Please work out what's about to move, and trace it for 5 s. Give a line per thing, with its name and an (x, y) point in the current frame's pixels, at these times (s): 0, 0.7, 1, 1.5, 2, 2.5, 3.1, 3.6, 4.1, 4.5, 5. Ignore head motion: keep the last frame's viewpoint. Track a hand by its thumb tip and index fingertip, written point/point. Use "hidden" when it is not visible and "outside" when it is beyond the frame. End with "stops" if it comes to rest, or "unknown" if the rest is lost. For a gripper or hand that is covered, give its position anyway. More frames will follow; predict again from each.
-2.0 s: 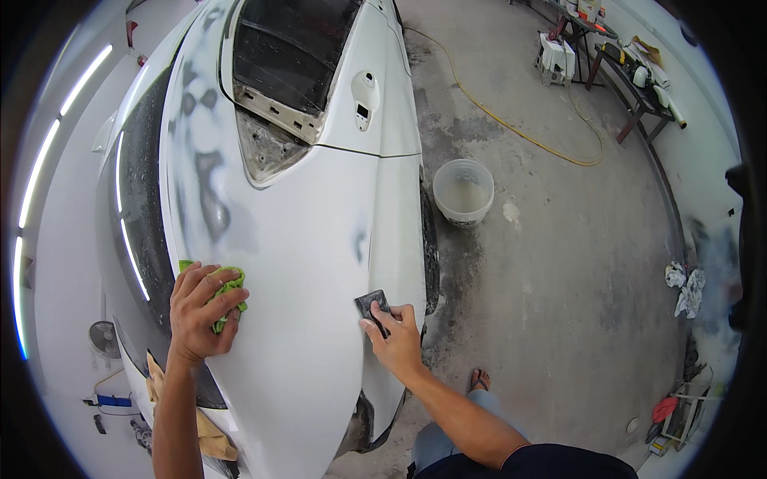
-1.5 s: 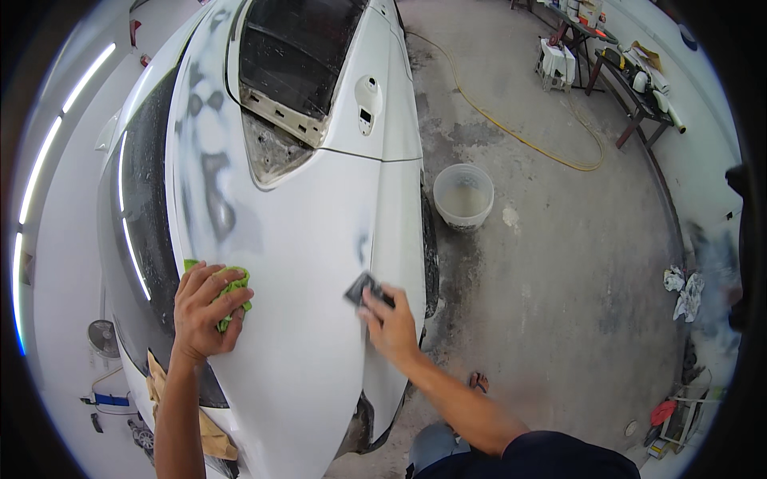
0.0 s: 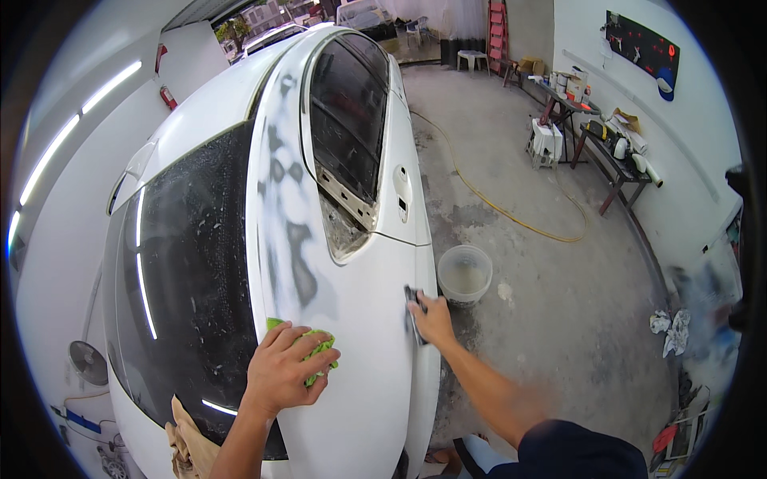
green cloth: (312, 345) (330, 303) (333, 247) (314, 229) (294, 249) (295, 249) (285, 262) stops
black sanding block: (415, 307) (386, 254) (387, 282) (388, 306) (388, 280) (389, 258) (385, 264) (378, 314) (385, 284) (389, 252) (381, 305)
left hand: (319, 368)/(332, 358) (345, 317)/(342, 313) (361, 267)/(355, 274) (349, 246)/(343, 254) (317, 265)/(308, 253) (317, 263)/(307, 251) (304, 268)/(299, 256) (297, 269)/(294, 256) (298, 267)/(293, 256) (296, 267)/(292, 255) (305, 273)/(300, 261)
right hand: (409, 307)/(420, 297) (387, 281)/(388, 261) (389, 304)/(387, 282) (379, 310)/(387, 286) (389, 293)/(388, 269) (397, 285)/(389, 262) (390, 289)/(382, 266) (377, 324)/(365, 304) (384, 306)/(373, 287) (386, 290)/(378, 269) (375, 317)/(367, 297)

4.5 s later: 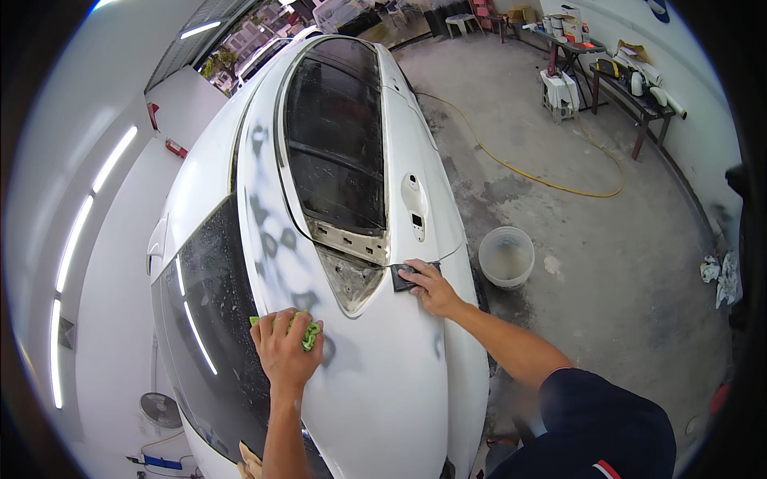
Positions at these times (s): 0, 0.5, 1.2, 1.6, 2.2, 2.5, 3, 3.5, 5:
black sanding block: (411, 277) (410, 333) (407, 328) (415, 351) (410, 287) (406, 282) (420, 360) (412, 301) (409, 289)
left hand: (315, 327)/(306, 320) (324, 331)/(315, 323) (326, 330)/(309, 314) (325, 327)/(309, 314) (329, 326)/(312, 314) (333, 322)/(315, 311) (333, 323)/(316, 312) stops
right hand: (416, 314)/(402, 297) (407, 346)/(395, 330) (408, 344)/(395, 329) (412, 358)/(398, 346) (412, 337)/(401, 319) (410, 320)/(400, 302) (416, 357)/(404, 344) (413, 335)/(402, 318) (409, 325)/(401, 304)

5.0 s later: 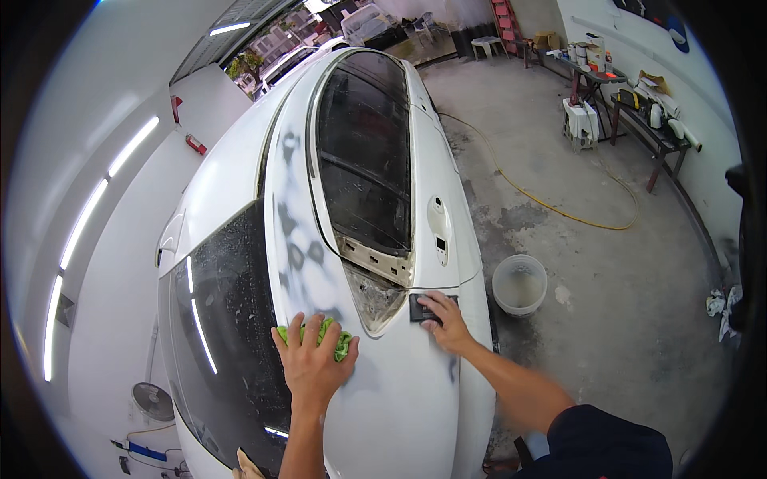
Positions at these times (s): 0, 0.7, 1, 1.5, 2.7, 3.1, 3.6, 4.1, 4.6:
black sanding block: (428, 308) (423, 351) (425, 303) (431, 370) (428, 336) (430, 302) (426, 362) (429, 333) (427, 335)
right hand: (425, 344)/(419, 322) (421, 383)/(412, 366) (421, 349)/(413, 328) (425, 376)/(415, 358) (425, 357)/(416, 339) (427, 346)/(419, 326) (425, 363)/(415, 344) (428, 353)/(419, 334) (424, 360)/(415, 340)

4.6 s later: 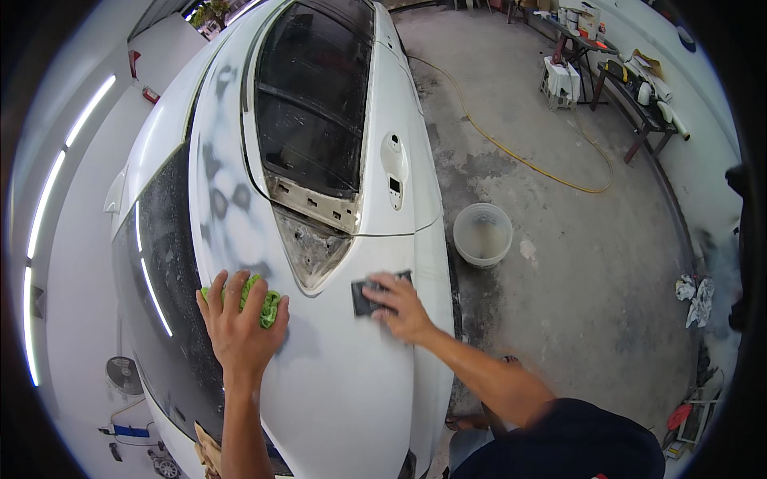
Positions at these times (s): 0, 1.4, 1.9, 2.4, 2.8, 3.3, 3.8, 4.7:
green cloth: (254, 302) (250, 304) (313, 345) (457, 288) (304, 396) (411, 259) (475, 348) (284, 447)
black sanding block: (378, 293) (372, 316) (501, 267) (570, 301) (604, 318) (626, 347) (598, 322) (456, 300)
left hand: (273, 304)/(259, 288) (271, 304)/(254, 282) (346, 341)/(314, 322) (455, 300)/(459, 285) (337, 383)/(292, 388) (430, 275)/(429, 267) (471, 346)/(459, 348) (308, 463)/(286, 457)
right hand: (375, 321)/(365, 299) (363, 343)/(352, 322) (500, 287)/(503, 263) (637, 371)/(639, 364) (595, 324)/(603, 312) (615, 349)/(621, 339) (593, 329)/(600, 320) (462, 316)/(455, 292)

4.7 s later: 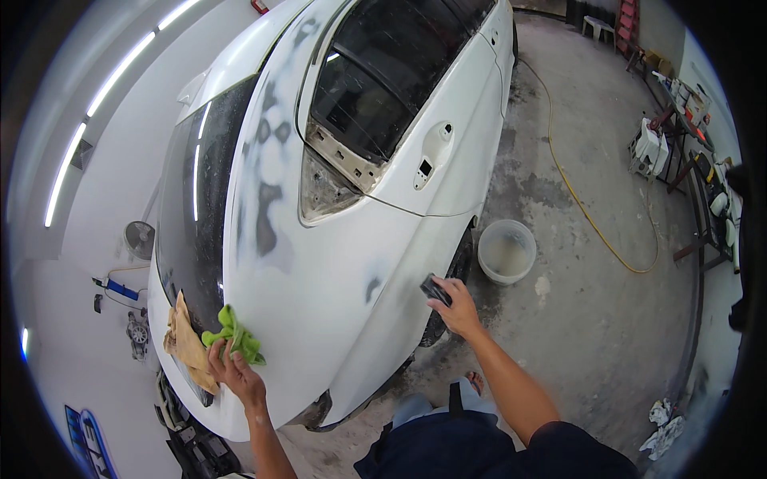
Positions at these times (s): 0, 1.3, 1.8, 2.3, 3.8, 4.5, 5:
green cloth: (235, 335) (322, 205) (268, 203) (265, 205) (264, 206) (262, 206) (257, 206)
black sanding block: (436, 291) (385, 222) (360, 285) (379, 235) (363, 274) (354, 287) (371, 247)
left hand: (244, 357)/(232, 345) (352, 227)/(346, 221) (277, 208)/(276, 203) (281, 208)/(277, 202) (281, 209)/(276, 202) (278, 208)/(274, 201) (272, 208)/(271, 202)
right hand: (433, 308)/(439, 284) (367, 251)/(380, 234) (362, 270)/(362, 250) (374, 262)/(364, 241) (355, 270)/(371, 246) (357, 284)/(348, 262) (370, 271)/(350, 254)

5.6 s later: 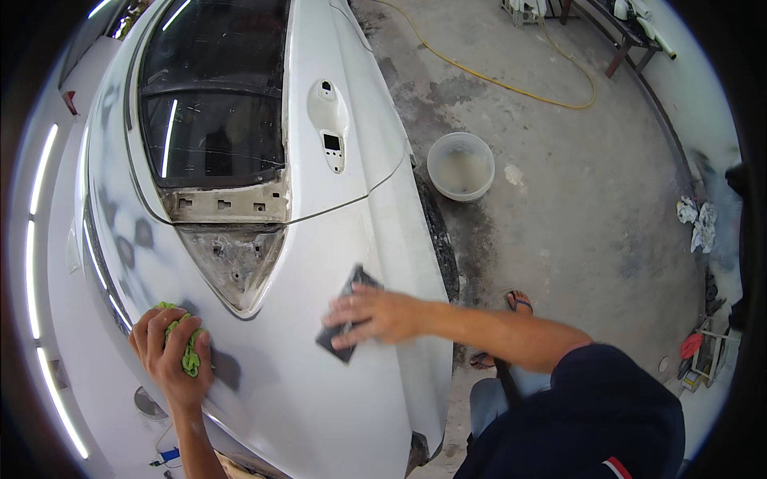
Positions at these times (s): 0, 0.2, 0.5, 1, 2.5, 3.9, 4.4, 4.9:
green cloth: (185, 339) (182, 339) (184, 339) (183, 338) (188, 341) (186, 345) (174, 351) (174, 336)
black sanding block: (349, 315) (345, 307) (343, 297) (331, 250) (360, 346) (323, 229) (319, 243) (319, 230)
left hand: (200, 332)/(192, 326) (200, 334)/(191, 327) (203, 332)/(192, 326) (201, 332)/(191, 326) (203, 333)/(192, 328) (205, 321)/(192, 316) (179, 338)/(176, 327) (177, 323)/(166, 298)
right hand: (355, 312)/(322, 320) (357, 313)/(323, 317) (354, 317)/(323, 320) (352, 304)/(322, 306) (361, 331)/(332, 330) (357, 273)/(329, 260) (346, 286)/(319, 288) (336, 252)/(314, 234)

